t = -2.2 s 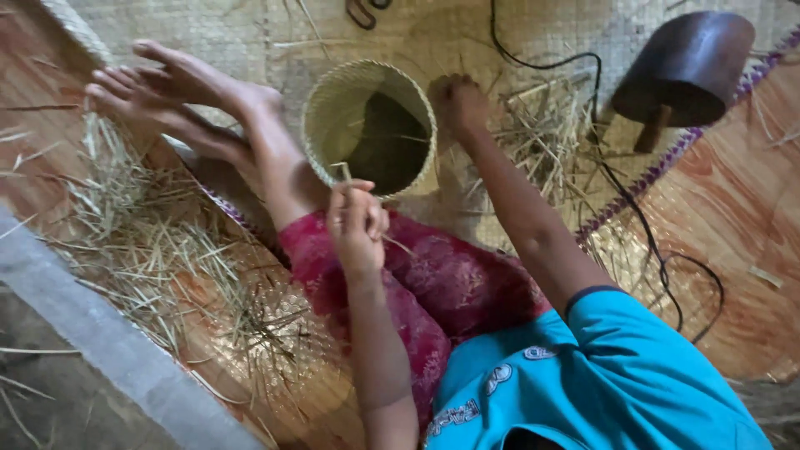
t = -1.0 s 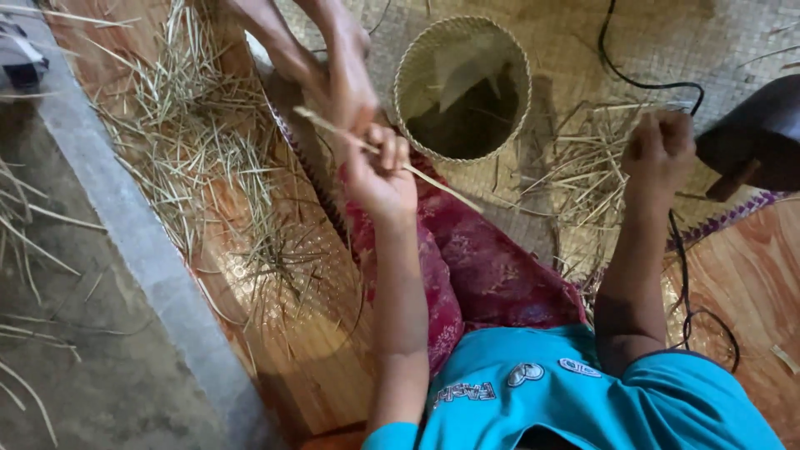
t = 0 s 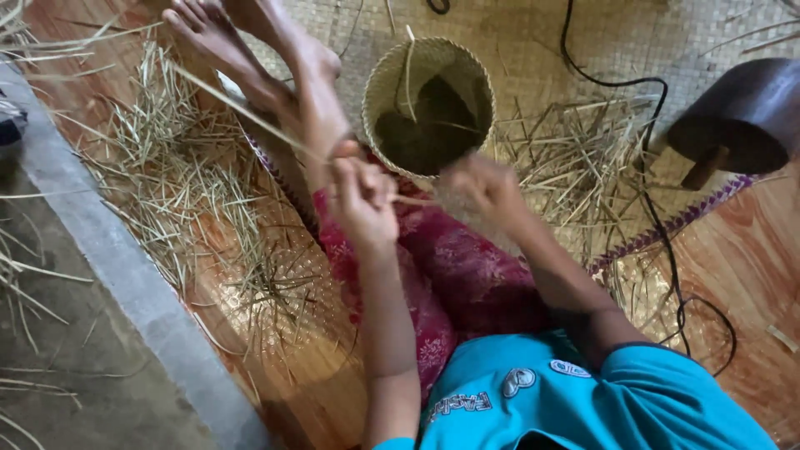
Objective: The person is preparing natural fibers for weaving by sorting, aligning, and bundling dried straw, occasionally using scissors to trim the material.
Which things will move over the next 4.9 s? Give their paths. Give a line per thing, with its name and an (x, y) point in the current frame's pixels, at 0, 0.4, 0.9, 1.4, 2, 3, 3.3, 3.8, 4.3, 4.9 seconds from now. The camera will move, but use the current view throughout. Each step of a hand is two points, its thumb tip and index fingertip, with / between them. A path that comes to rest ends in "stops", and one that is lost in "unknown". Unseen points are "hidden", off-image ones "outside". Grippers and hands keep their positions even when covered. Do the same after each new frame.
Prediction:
bunch of dried straw strands: (294, 143) (344, 128) (346, 123) (332, 139) (350, 182) (360, 162) (350, 157) (343, 162) (348, 147) (371, 150)
single dried straw strand: (409, 72) (416, 50) (423, 50) (394, 106) hidden hidden hidden hidden hidden hidden
left hand: (339, 161)/(352, 146) (399, 144)/(383, 137) (413, 145)/(393, 141) (391, 151)/(374, 146) (375, 177)/(340, 157) (391, 160)/(379, 147) (387, 162)/(378, 151) (351, 167)/(367, 147) (386, 181)/(388, 155) (412, 203)/(423, 186)
right hand: (445, 180)/(446, 184) (429, 110)/(424, 98) (427, 107)/(430, 110) (414, 126)/(419, 121) (521, 100)/(539, 75) (489, 68)/(492, 61) (454, 103)/(450, 105) (500, 65)/(491, 49) (487, 171)/(530, 114) (518, 151)/(541, 122)

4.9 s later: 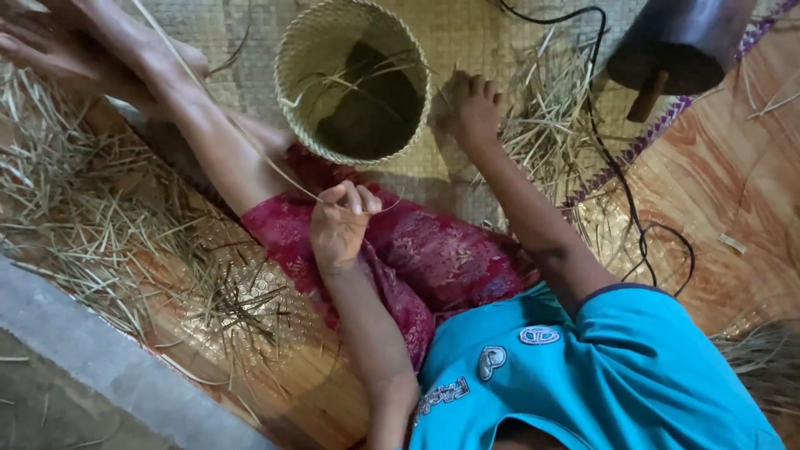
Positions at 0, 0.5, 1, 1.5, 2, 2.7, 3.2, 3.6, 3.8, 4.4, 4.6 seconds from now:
bunch of dried straw strands: (269, 162) (220, 183) (252, 188) (248, 174) (255, 171) (256, 165) (295, 168) (364, 149) (294, 188) (311, 163) (308, 172)
left hand: (333, 209)/(338, 189) (297, 211)/(295, 189) (289, 200)/(289, 172) (291, 195)/(293, 171) (296, 194)/(299, 167) (297, 189)/(303, 165) (339, 189)/(349, 173) (413, 168)/(407, 169) (308, 178)/(312, 183) (343, 176)/(343, 173) (338, 177)/(338, 173)
right hand: (445, 113)/(462, 78) (481, 64)/(482, 57) (431, 52)/(432, 22) (462, 86)/(469, 74) (385, 91)/(389, 61) (438, 127)/(453, 105) (474, 113)/(475, 117) (441, 175)/(434, 162) (471, 143)/(465, 126) (546, 143)/(550, 155) (616, 194)/(612, 197)

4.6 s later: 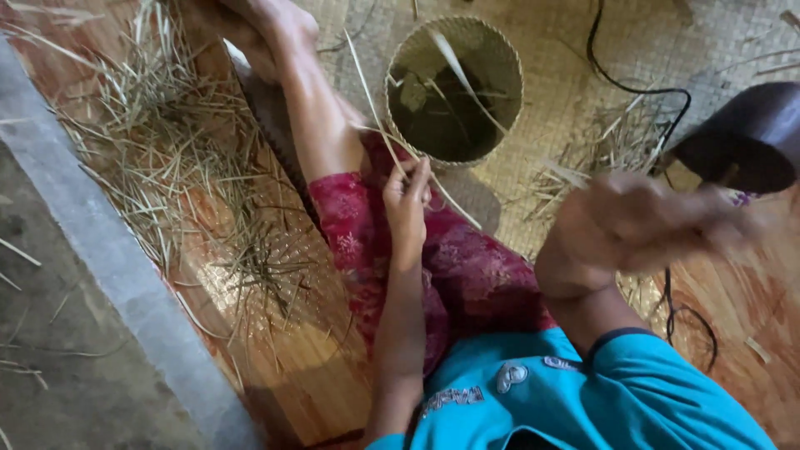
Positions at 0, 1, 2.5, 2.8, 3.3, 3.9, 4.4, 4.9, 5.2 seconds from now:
bunch of dried straw strands: (400, 156) (388, 158) (411, 160) (417, 159) (453, 165) (450, 107) (430, 133) (372, 145) (378, 148)
left hand: (425, 169)/(425, 166) (415, 169)/(415, 163) (438, 164)/(436, 155) (448, 165)/(446, 169) (472, 186)/(483, 193) (477, 202)/(480, 196) (436, 172)/(446, 179) (380, 162)/(383, 153) (379, 163)/(384, 150)
right hand: (717, 231)/(720, 228) (451, 78)/(462, 75) (659, 211)/(662, 188) (467, 127)/(453, 119) (470, 116)/(467, 122) (482, 133)/(464, 122) (618, 133)/(646, 123) (566, 142)/(572, 138) (620, 147)/(617, 139)

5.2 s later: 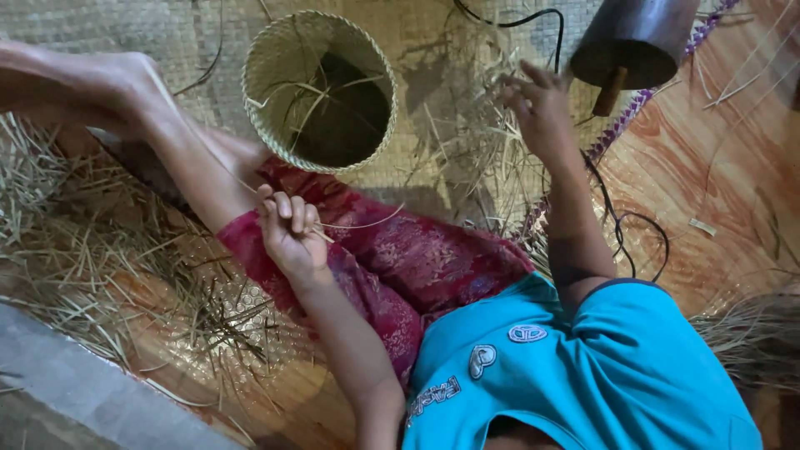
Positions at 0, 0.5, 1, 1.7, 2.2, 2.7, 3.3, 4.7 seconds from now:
bunch of dried straw strands: (256, 190) (302, 226) (432, 190) (328, 229) (295, 258) (297, 246) (302, 239) (319, 206)
left hand: (265, 205)/(265, 190) (308, 213)/(307, 208) (453, 201)/(447, 189) (354, 222)/(355, 223) (301, 264)/(297, 268) (322, 247)/(317, 258) (339, 229)/(339, 214) (348, 195)/(352, 188)
right hand: (504, 91)/(501, 82) (529, 101)/(518, 110) (463, 176)/(457, 179) (421, 111)/(430, 103) (389, 53)/(382, 48) (323, 245)/(328, 235) (349, 227)/(346, 221) (423, 171)/(431, 156)

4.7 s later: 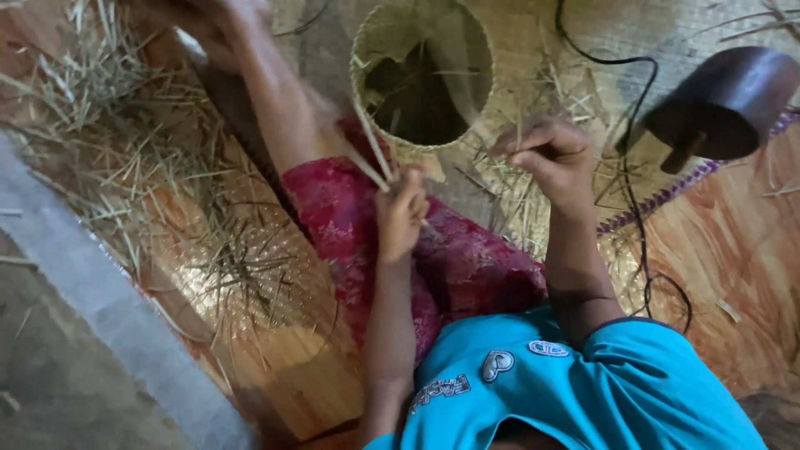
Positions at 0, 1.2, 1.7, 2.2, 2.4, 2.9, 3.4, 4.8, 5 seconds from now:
bunch of dried straw strands: (381, 175) (372, 178) (376, 169) (450, 173) (416, 188) (369, 191) (373, 178) (357, 188) (358, 193)
left hand: (413, 172)/(416, 168) (392, 157)/(402, 164) (407, 168)/(416, 169) (498, 180)/(488, 175) (475, 189)/(460, 180) (399, 177)/(397, 175) (422, 176)/(420, 179) (404, 174)/(403, 173) (387, 173)/(389, 173)
right hand: (499, 164)/(509, 153) (501, 151)/(504, 146) (501, 145)/(501, 143) (502, 188)/(504, 181) (505, 191)/(504, 185) (536, 139)/(528, 133) (501, 133)/(500, 137) (483, 181)/(480, 182) (502, 177)/(499, 176)

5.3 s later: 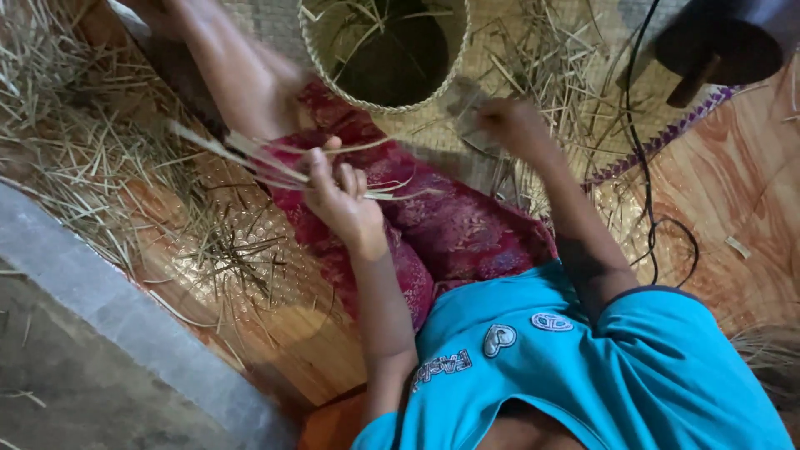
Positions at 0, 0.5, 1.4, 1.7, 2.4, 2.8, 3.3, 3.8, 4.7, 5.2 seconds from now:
bunch of dried straw strands: (300, 172) (336, 167) (325, 183) (313, 178) (356, 153) (379, 152) (354, 151) (349, 149) (387, 120) (299, 146)
left hand: (312, 152)/(314, 154) (350, 147)/(352, 149) (355, 141)/(358, 149) (338, 135)/(342, 135) (388, 135)/(398, 130) (418, 143)/(430, 136) (378, 143)/(394, 137) (369, 142)/(385, 138) (444, 119)/(429, 105) (321, 105)/(327, 111)
right hand: (477, 123)/(478, 117) (482, 130)/(482, 128) (496, 139)/(493, 131) (482, 148)/(476, 126) (462, 113)/(472, 109) (494, 85)/(491, 80) (484, 103)/(474, 71) (498, 78)/(496, 70) (470, 133)/(466, 132) (529, 98)/(528, 87)

